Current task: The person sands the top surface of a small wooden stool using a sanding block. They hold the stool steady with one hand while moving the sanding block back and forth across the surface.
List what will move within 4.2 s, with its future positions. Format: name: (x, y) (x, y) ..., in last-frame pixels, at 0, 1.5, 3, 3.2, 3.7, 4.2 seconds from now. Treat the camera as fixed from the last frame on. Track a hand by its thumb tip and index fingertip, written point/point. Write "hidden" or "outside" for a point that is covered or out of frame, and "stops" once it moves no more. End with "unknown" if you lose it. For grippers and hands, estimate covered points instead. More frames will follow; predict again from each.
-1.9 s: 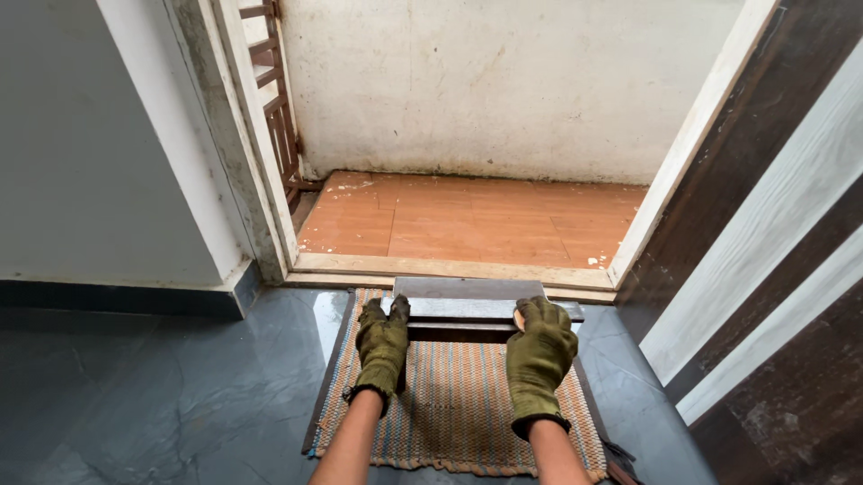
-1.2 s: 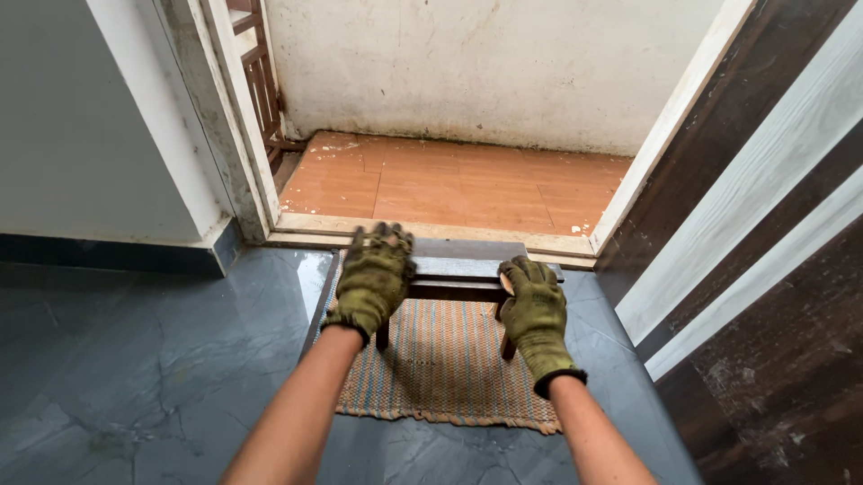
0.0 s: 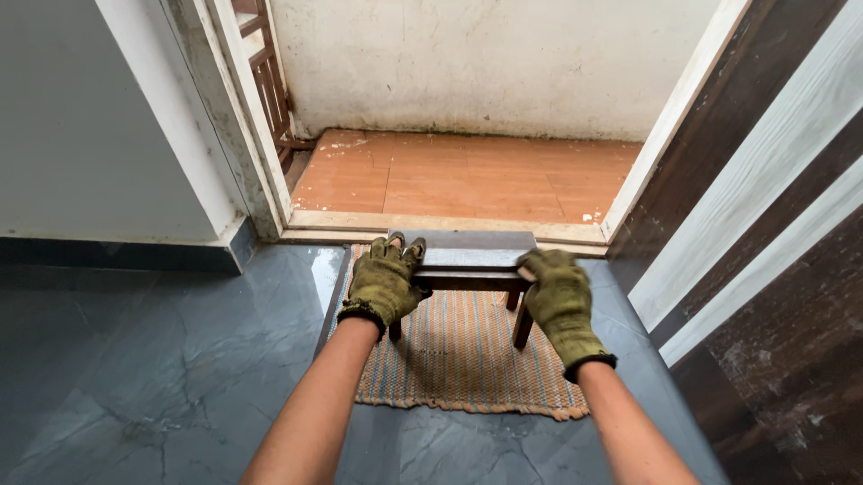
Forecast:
round sanding disc: (527, 272) (535, 277) (488, 272) (531, 268) (520, 269) (453, 272)
right hand: (544, 284)/(522, 269) (545, 286)/(534, 264) (501, 279)/(489, 269) (536, 275)/(530, 260) (531, 278)/(520, 264) (470, 275)/(455, 265)

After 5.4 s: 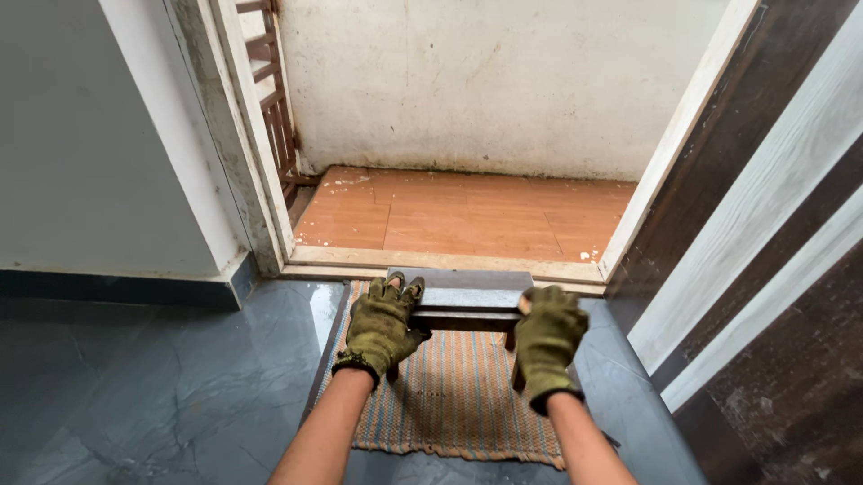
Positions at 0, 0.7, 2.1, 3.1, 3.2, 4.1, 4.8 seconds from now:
round sanding disc: (526, 304) (554, 303) (544, 308) (546, 308) (540, 311) (552, 305) (535, 306)
right hand: (530, 314)/(524, 299) (558, 312)/(543, 295) (559, 309)/(540, 301) (556, 312)/(536, 303) (558, 310)/(539, 298) (562, 313)/(552, 291) (544, 316)/(536, 291)

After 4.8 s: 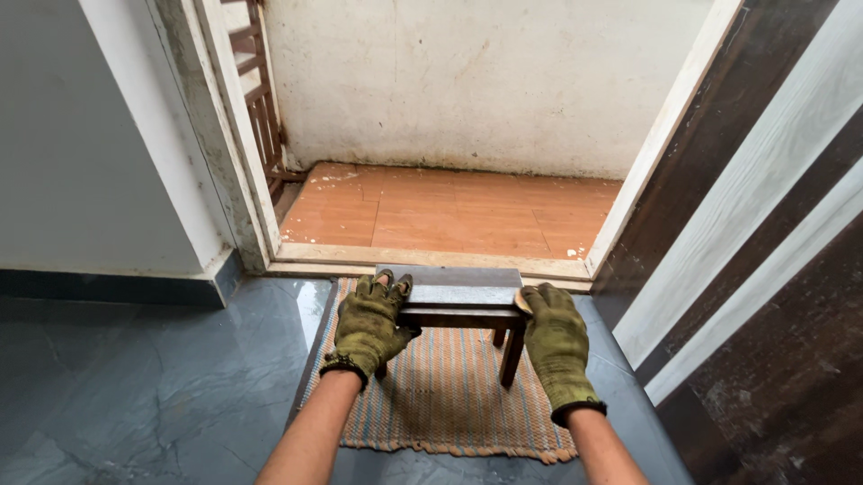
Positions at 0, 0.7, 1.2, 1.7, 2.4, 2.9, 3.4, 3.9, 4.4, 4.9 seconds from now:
round sanding disc: (523, 303) (493, 297) (512, 305) (456, 309) (452, 311) (460, 311) (512, 296) (454, 304) (446, 302) (534, 301)
right hand: (532, 313)/(524, 288) (503, 305)/(495, 281) (511, 311)/(513, 289) (473, 313)/(461, 296) (453, 311)/(459, 287) (458, 302)/(457, 271) (524, 308)/(511, 284) (472, 304)/(449, 292) (463, 300)/(445, 289) (541, 310)/(529, 291)

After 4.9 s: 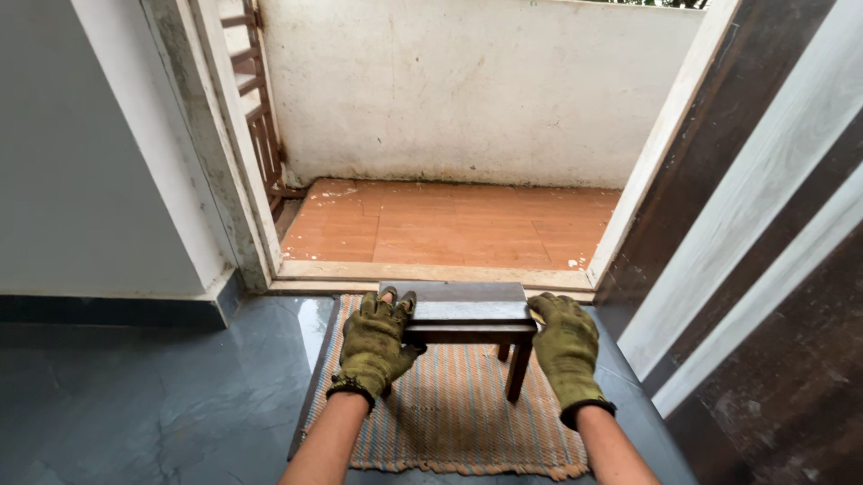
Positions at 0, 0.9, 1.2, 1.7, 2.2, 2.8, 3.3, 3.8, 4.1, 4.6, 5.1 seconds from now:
round sanding disc: (537, 315) (501, 321) (528, 322) (544, 320) (547, 323) (546, 327) (547, 326) (551, 327) (542, 329) (546, 323) (515, 323)
right hand: (544, 324)/(532, 305) (509, 334)/(497, 309) (531, 332)/(519, 307) (552, 328)/(538, 306) (555, 335)/(547, 303) (551, 339)/(547, 304) (555, 338)/(549, 306) (561, 329)/(547, 310) (551, 335)/(540, 311) (549, 334)/(539, 310) (531, 333)/(518, 310)

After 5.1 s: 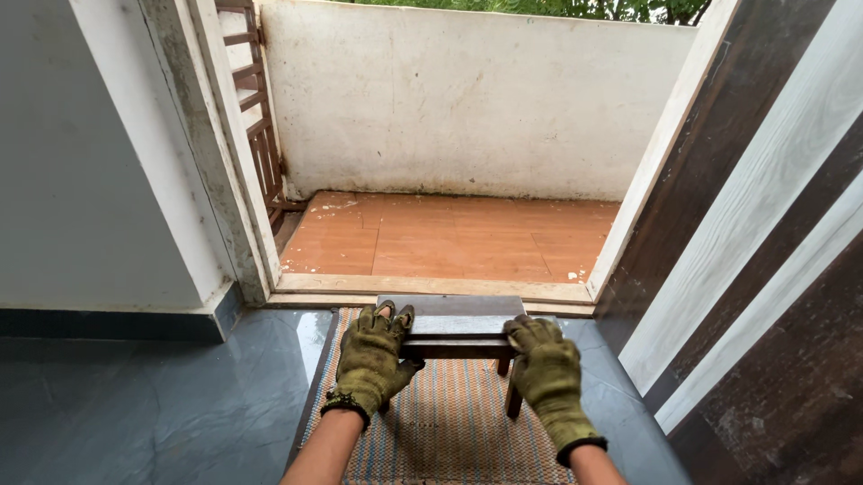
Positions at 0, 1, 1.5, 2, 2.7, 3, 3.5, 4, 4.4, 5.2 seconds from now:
round sanding disc: (514, 339) (511, 343) (485, 342) (443, 339) (449, 330) (438, 331) (455, 340) (518, 340) (498, 341) (493, 328)
right hand: (530, 350)/(517, 326) (517, 349)/(505, 335) (500, 350)/(486, 330) (462, 349)/(443, 317) (461, 337)/(445, 325) (447, 335)/(433, 320) (468, 348)/(454, 325) (528, 353)/(508, 328) (519, 343)/(501, 326) (508, 337)/(490, 323)

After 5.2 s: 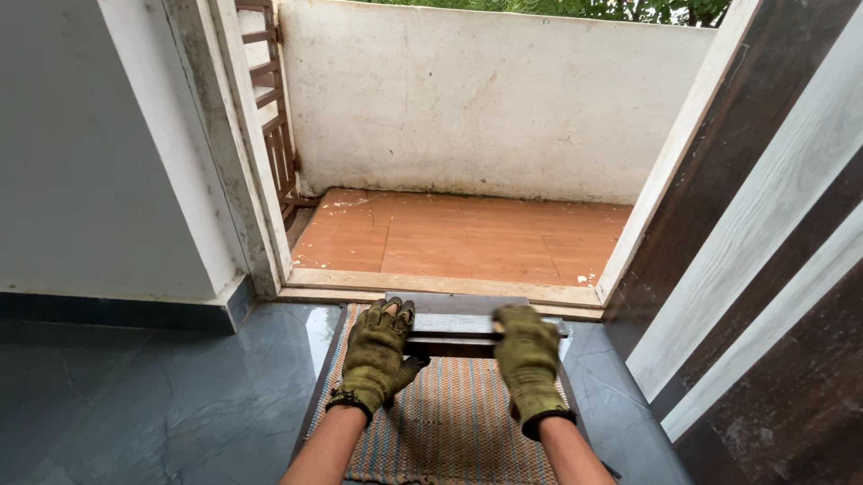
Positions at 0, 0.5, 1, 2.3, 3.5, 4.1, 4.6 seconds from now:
round sanding disc: (499, 326) (473, 327) (421, 340) (560, 322) (580, 318) stops
left hand: (428, 359)/(406, 303) (429, 360)/(405, 304) (427, 350)/(407, 302) (533, 331)/(513, 307) (558, 334)/(540, 308) stops
right hand: (514, 335)/(496, 321) (482, 335)/(465, 318) (428, 346)/(414, 324) (566, 314)/(566, 308) (574, 312)/(595, 304) (573, 311)/(591, 307) (576, 314)/(607, 302)

